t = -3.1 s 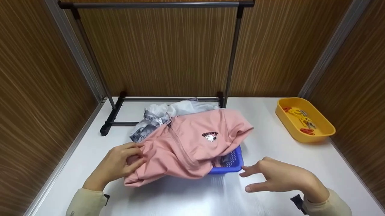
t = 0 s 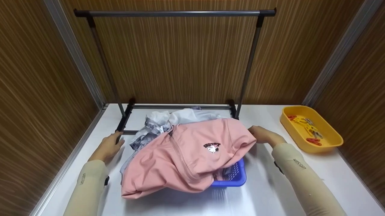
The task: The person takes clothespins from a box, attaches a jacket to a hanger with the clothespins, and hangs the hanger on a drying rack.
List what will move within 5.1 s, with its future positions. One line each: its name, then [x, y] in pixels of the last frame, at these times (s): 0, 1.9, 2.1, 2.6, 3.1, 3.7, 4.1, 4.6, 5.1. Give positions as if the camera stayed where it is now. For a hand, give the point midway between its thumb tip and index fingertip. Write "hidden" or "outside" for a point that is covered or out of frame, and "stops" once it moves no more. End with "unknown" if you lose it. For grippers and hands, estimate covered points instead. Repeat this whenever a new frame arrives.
black metal drying rack: [177, 75] [184, 76] [186, 76] [192, 78] stops
left hand: [127, 135] [130, 140] [131, 141] [133, 143] [134, 145] [133, 138] [142, 143] [146, 143] [146, 142]

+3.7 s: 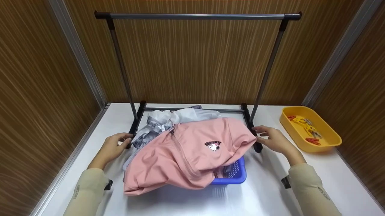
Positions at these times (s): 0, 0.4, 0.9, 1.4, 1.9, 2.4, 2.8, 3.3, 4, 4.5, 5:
pink zip jacket: [188, 154] [188, 154] [188, 154] [188, 154] [188, 154] [188, 154] [188, 154] [187, 154] [187, 153] [187, 150] [187, 147]
pink clothes hanger: hidden hidden hidden hidden hidden hidden hidden hidden hidden [172, 116] [177, 105]
left hand: [135, 136] [144, 142] [148, 141] [148, 141] [147, 137] [151, 141] [152, 146] [151, 147] [149, 147] [149, 142] [149, 130]
right hand: [256, 132] [252, 133] [249, 140] [251, 137] [239, 115] [224, 117] [221, 121] [220, 123] [220, 122] [221, 116] [225, 109]

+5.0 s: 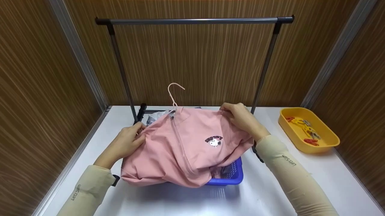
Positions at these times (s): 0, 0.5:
pink clothes hanger: [176, 107] [183, 97]
left hand: [148, 132] [152, 121]
right hand: [224, 111] [233, 108]

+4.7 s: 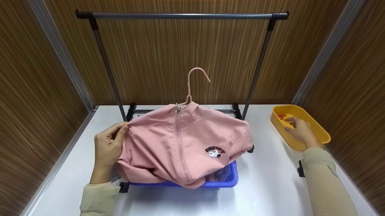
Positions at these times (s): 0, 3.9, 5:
red clothespin: hidden [300, 133] [291, 114]
right hand: [288, 123] [303, 137] [295, 113]

